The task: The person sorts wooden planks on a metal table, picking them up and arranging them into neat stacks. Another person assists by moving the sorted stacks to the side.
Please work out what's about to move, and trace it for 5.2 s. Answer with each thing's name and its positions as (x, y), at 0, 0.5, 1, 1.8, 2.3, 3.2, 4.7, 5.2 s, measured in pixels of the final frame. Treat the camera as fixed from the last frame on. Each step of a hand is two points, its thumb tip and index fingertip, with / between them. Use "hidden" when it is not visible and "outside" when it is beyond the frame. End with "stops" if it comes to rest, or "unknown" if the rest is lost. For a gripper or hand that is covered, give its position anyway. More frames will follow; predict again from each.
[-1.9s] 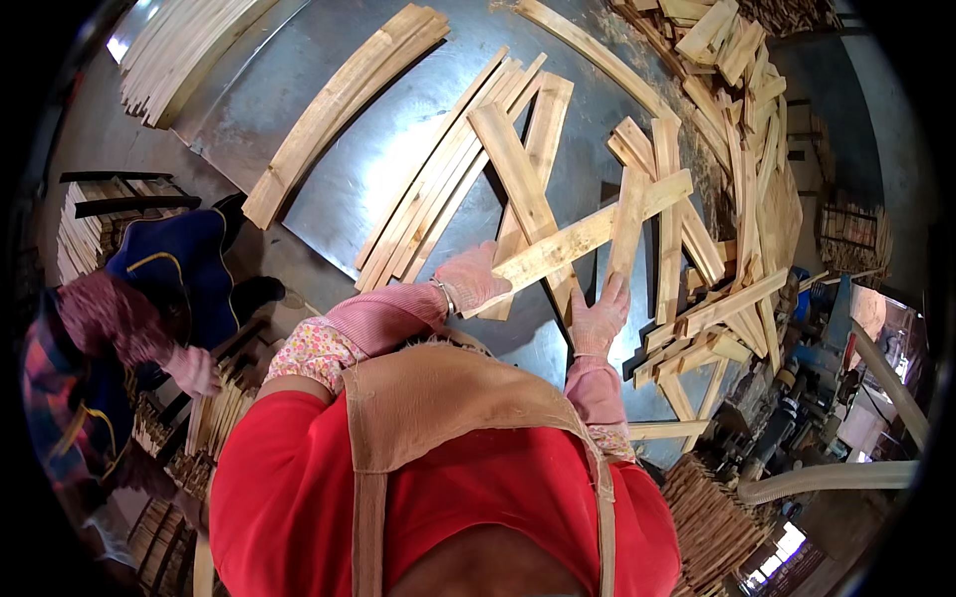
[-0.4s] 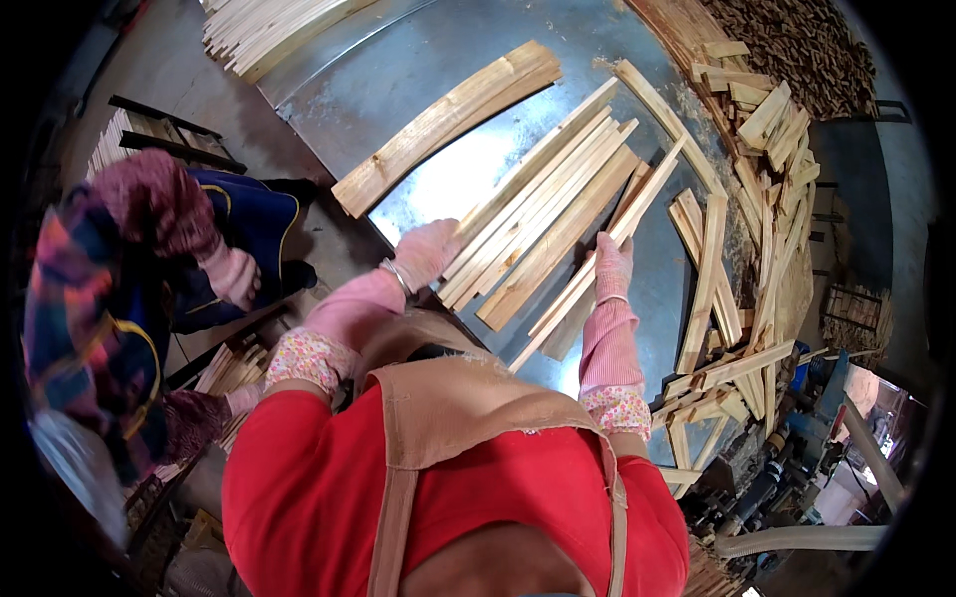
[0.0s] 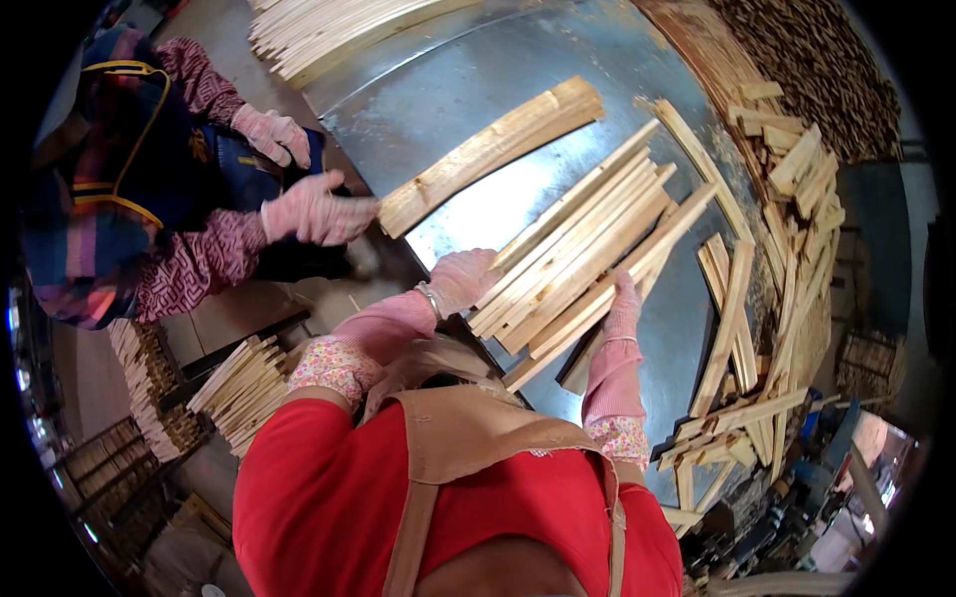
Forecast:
bundle of curved wooden planks: (571, 251) (571, 251) (571, 251) (571, 251) (571, 251) (583, 220) (575, 205) (587, 213)
long knotty wooden plank: (568, 199) (545, 201) (545, 201) (545, 201) (548, 200) (553, 200) (558, 185) hidden
tan wooden plank: (586, 298) (586, 298) (602, 237) (618, 270) (571, 172) (490, 153) hidden hidden
long curved wooden plank: (615, 284) (673, 344) (637, 292) (627, 281) (590, 169) (496, 159) hidden hidden
flat wooden plank: (630, 298) (705, 330) (708, 303) (708, 303) (708, 303) hidden hidden hidden
left hand: (499, 275)/(487, 262) (564, 366)/(581, 325) (549, 310)/(557, 280) (582, 330)/(578, 305) (529, 226)/(535, 185) (556, 286)/(547, 228) (532, 286)/(532, 219) (551, 307)/(543, 245)
right hand: (622, 270)/(632, 265) (661, 348)/(694, 347) (610, 323)/(647, 314) (633, 281)/(626, 259) (625, 284)/(648, 277) (627, 289)/(650, 283) (577, 260)/(593, 251) (582, 262)/(588, 253)

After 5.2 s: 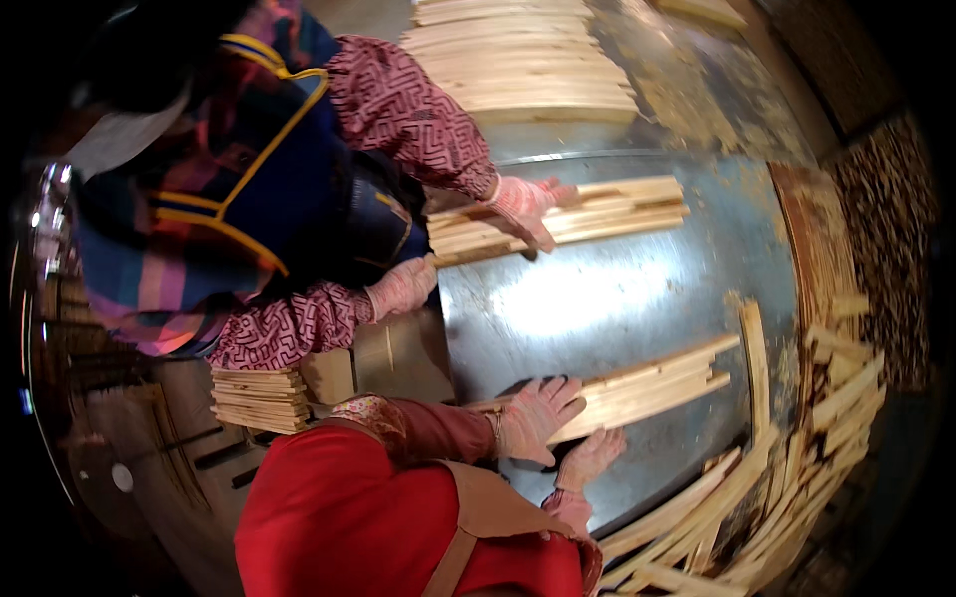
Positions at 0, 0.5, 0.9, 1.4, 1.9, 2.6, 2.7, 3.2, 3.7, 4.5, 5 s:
bundle of curved wooden planks: (627, 393) (631, 383) (622, 391) (620, 387) (622, 388) (586, 388) (578, 376) (587, 317) (591, 309) (600, 316) (568, 221)
flat wooden plank: hidden (661, 505) (653, 510) (606, 478) (604, 435) hidden hidden hidden hidden hidden hidden
long curved wooden plank: hidden (693, 503) (693, 503) (693, 503) (693, 503) (693, 503) (693, 503) (693, 503) (664, 487) (606, 344) (601, 339)
short wooden plank: hidden (701, 520) (701, 520) (701, 520) (701, 520) (701, 520) (701, 520) (701, 520) (701, 520) (701, 505) (644, 454)
long arched wooden plank: hidden hidden hidden hidden hidden hidden hidden hidden (773, 525) (773, 525) (766, 482)
left hand: (550, 457)/(575, 400) (551, 425)/(587, 392) (553, 428)/(589, 395) (563, 427)/(588, 393) (558, 430)/(586, 396) (555, 367)/(575, 386) (544, 353)/(555, 364) (543, 382)/(566, 326) (541, 374)/(563, 327) (546, 381)/(570, 331) (604, 474)/(599, 469)
right hand: (600, 429)/(612, 418) (615, 512)/(652, 530) (615, 526)/(643, 523) (616, 476)/(612, 466) (626, 414)/(632, 425) (639, 397)/(628, 373) (618, 388)/(614, 377) (572, 365)/(596, 352) (645, 486)/(657, 488) (667, 515)/(696, 526) (722, 470)/(755, 465)

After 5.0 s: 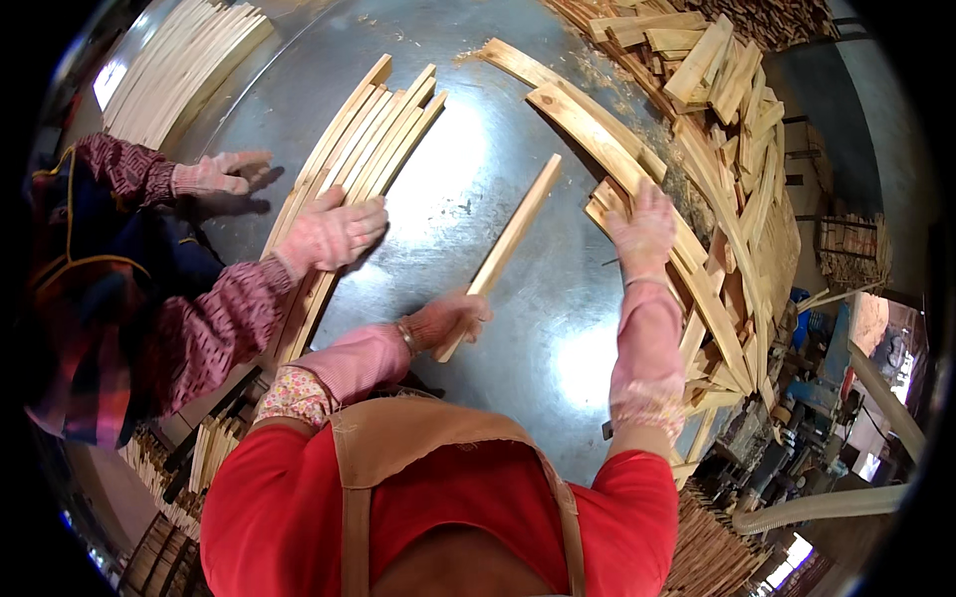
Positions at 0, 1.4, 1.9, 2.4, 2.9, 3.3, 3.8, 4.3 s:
long curved pale plank: (578, 101) (578, 101) (540, 78) (462, 168) (411, 198) (416, 232) hidden hidden
short wooden plank: (500, 257) (481, 160) (414, 159) (414, 176) (382, 204) (390, 237) (343, 221) (342, 232)
long arched wooden plank: (627, 172) (433, 125) (315, 116) (330, 138) (283, 191) (288, 233) (328, 250) (252, 267)
orange-tinted curved plank: hidden hidden hidden hidden hidden hidden (484, 223) (433, 258)
flat tan wooden plank: hidden hidden hidden (484, 306) (488, 317) (321, 354) stops
left hand: (483, 305)/(487, 304) (464, 188)/(499, 214) (412, 184)/(459, 208) (407, 209)/(454, 228) (380, 232)/(425, 245) (399, 289)/(404, 285) (353, 275)/(340, 270) (363, 284)/(343, 263)
right hand: (615, 208)/(645, 178) (542, 163)/(540, 150) (573, 130)/(586, 108) (472, 181)/(470, 207) (511, 320)/(531, 284) (412, 247)/(420, 236) (466, 246)/(467, 243) (376, 259)/(407, 260)

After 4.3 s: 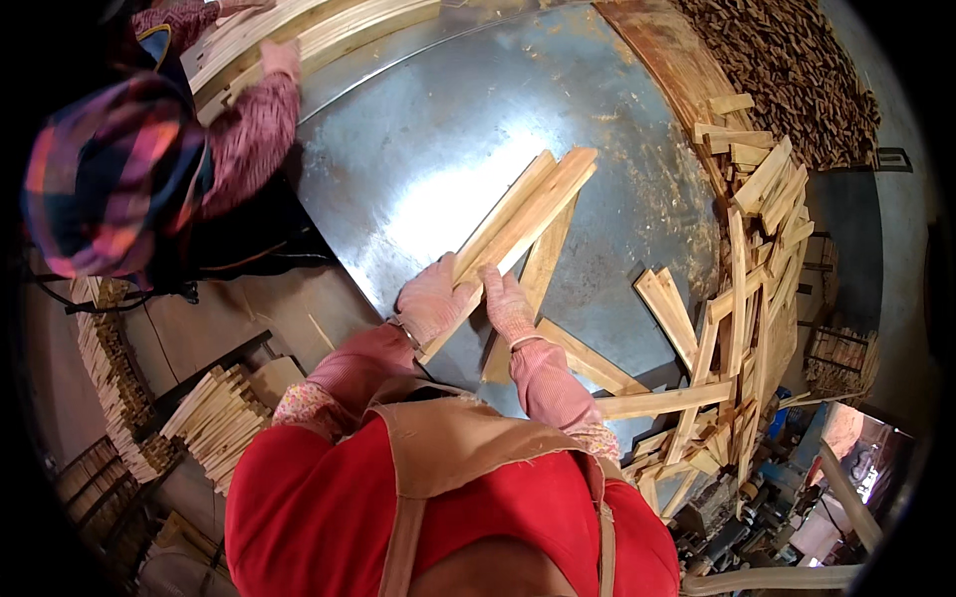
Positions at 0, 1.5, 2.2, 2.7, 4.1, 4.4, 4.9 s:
short wooden plank: (485, 236) hidden (520, 245) (511, 246) hidden hidden hidden
long arched wooden plank: (511, 246) (520, 260) (524, 258) (519, 253) (557, 234) (497, 257) (522, 246)
orange-tinted curved plank: (533, 284) (486, 159) (492, 157) (492, 157) (492, 157) (492, 157) hidden
flat tan wooden plank: (595, 364) (595, 364) (595, 364) (595, 364) (688, 274) (557, 294) (563, 289)
light wooden plank: (665, 400) hidden (660, 409) (624, 363) hidden hidden hidden
wide pale wooden plank: (668, 321) (668, 321) (668, 321) (668, 321) (654, 304) (670, 300) (614, 292)
left hand: (472, 288)/(448, 262) (469, 284)/(494, 297) (437, 313)/(462, 281) (434, 308)/(456, 273) (531, 285)/(519, 266) (444, 284)/(435, 269) (465, 313)/(465, 260)
right hand: (487, 268)/(502, 277) (506, 168)/(478, 143) (611, 374)/(640, 359) (607, 370)/(612, 358) (658, 328)/(687, 306) (666, 327)/(689, 296) (690, 268)/(665, 254)

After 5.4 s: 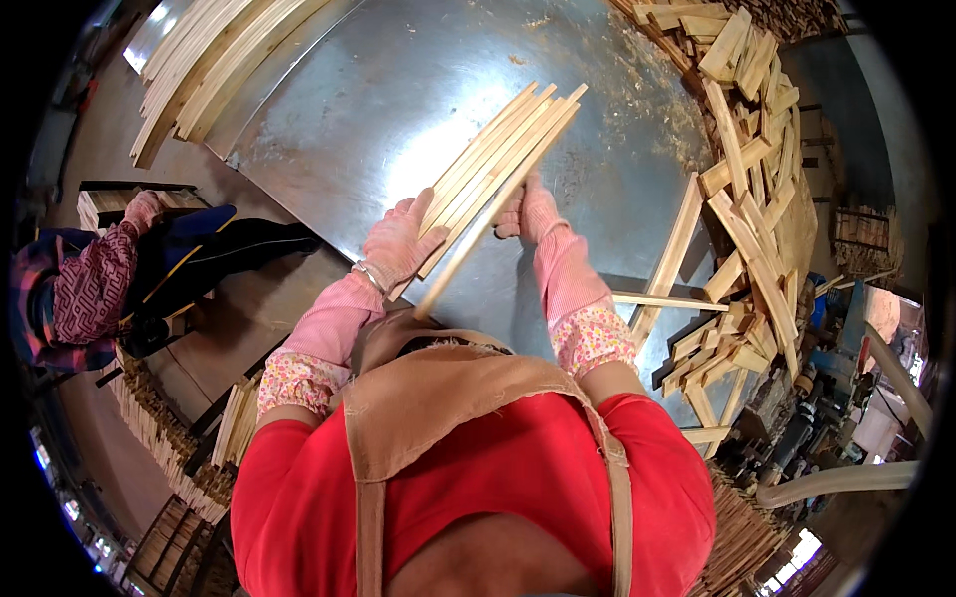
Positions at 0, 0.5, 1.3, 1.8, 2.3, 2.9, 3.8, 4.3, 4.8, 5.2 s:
long arched wooden plank: (471, 176) (460, 184) (492, 151) hidden hidden hidden hidden hidden hidden hidden
wide pale wooden plank: (500, 201) (489, 205) (513, 169) hidden hidden hidden hidden hidden hidden hidden
yellowish wooden plank: (660, 301) (648, 312) (590, 246) (544, 202) (518, 187) (536, 9) outside outside stops
reddish knotty wooden plank: (669, 257) (669, 257) (679, 257) (600, 232) (566, 211) (568, 199) (523, 183) (496, 178) (548, 196) (553, 193)
reddish wooden plank: hidden hidden hidden hidden (744, 252) (744, 252) (660, 236) (592, 168) (555, 182) (561, 177)
left hand: (444, 234)/(426, 193) (391, 199)/(386, 188) (566, 265)/(544, 244) (528, 216)/(526, 196) (510, 198)/(507, 196) (530, 30)/(524, 36) (470, 231)/(461, 224) (442, 250)/(435, 248) (517, 285)/(511, 255) (521, 295)/(522, 270)
right hand: (535, 160)/(506, 190) (634, 270)/(673, 273) (630, 284)/(664, 289) (596, 255)/(582, 234) (552, 234)/(538, 233) (552, 234)/(534, 239) (641, 264)/(651, 256) (594, 167)/(591, 167) (572, 188)/(584, 169) (578, 195)/(604, 170)

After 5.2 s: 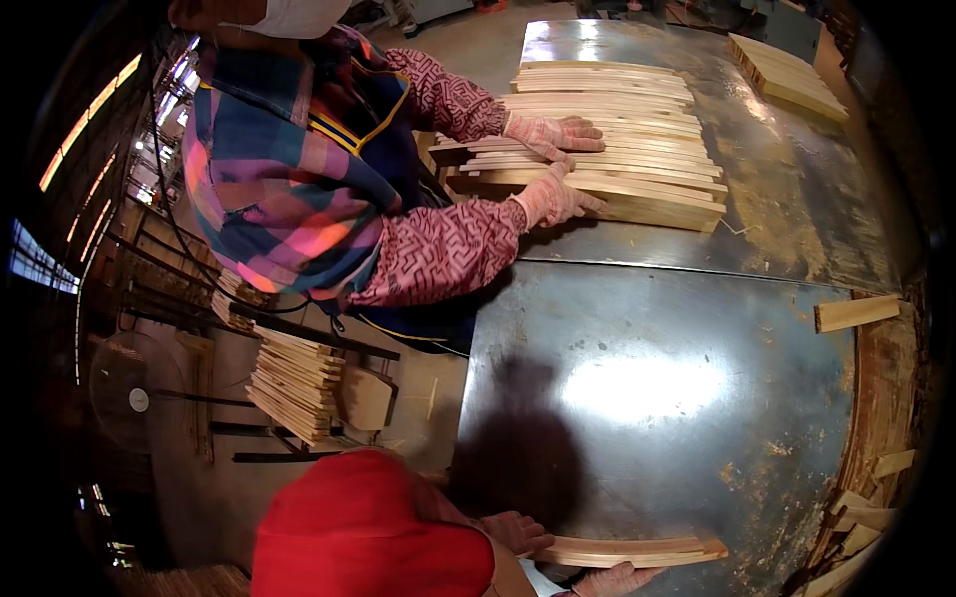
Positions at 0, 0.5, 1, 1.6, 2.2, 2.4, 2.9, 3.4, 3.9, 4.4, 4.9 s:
reddish knotty wooden plank: (620, 546) (620, 543) (621, 542) (615, 538) (609, 540) (610, 536) (640, 487) (655, 479) (629, 480) (634, 488) (626, 489)
reddish wooden plank: (627, 557) (630, 554) (625, 561) (617, 573) (605, 593) (613, 595) (672, 566) (695, 547) (670, 542) (653, 553) (641, 558)
pale yellow wooden plank: hidden hidden hidden hidden hidden hidden outside outside (725, 595) outside (637, 517)
left hand: (524, 552)/(548, 542) (525, 546)/(551, 537) (528, 545)/(555, 533) (526, 543)/(553, 526) (529, 538)/(554, 528) (531, 534)/(549, 526) (537, 491)/(568, 473) (557, 505)/(589, 488) (528, 491)/(558, 471) (540, 493)/(570, 472) (537, 509)/(573, 474)
right hand: (634, 559)/(675, 557) (639, 554)/(676, 548) (636, 552)/(676, 545) (638, 555)/(675, 549) (638, 553)/(678, 549) (640, 545)/(675, 545) (647, 485)/(690, 493) outside outside unknown

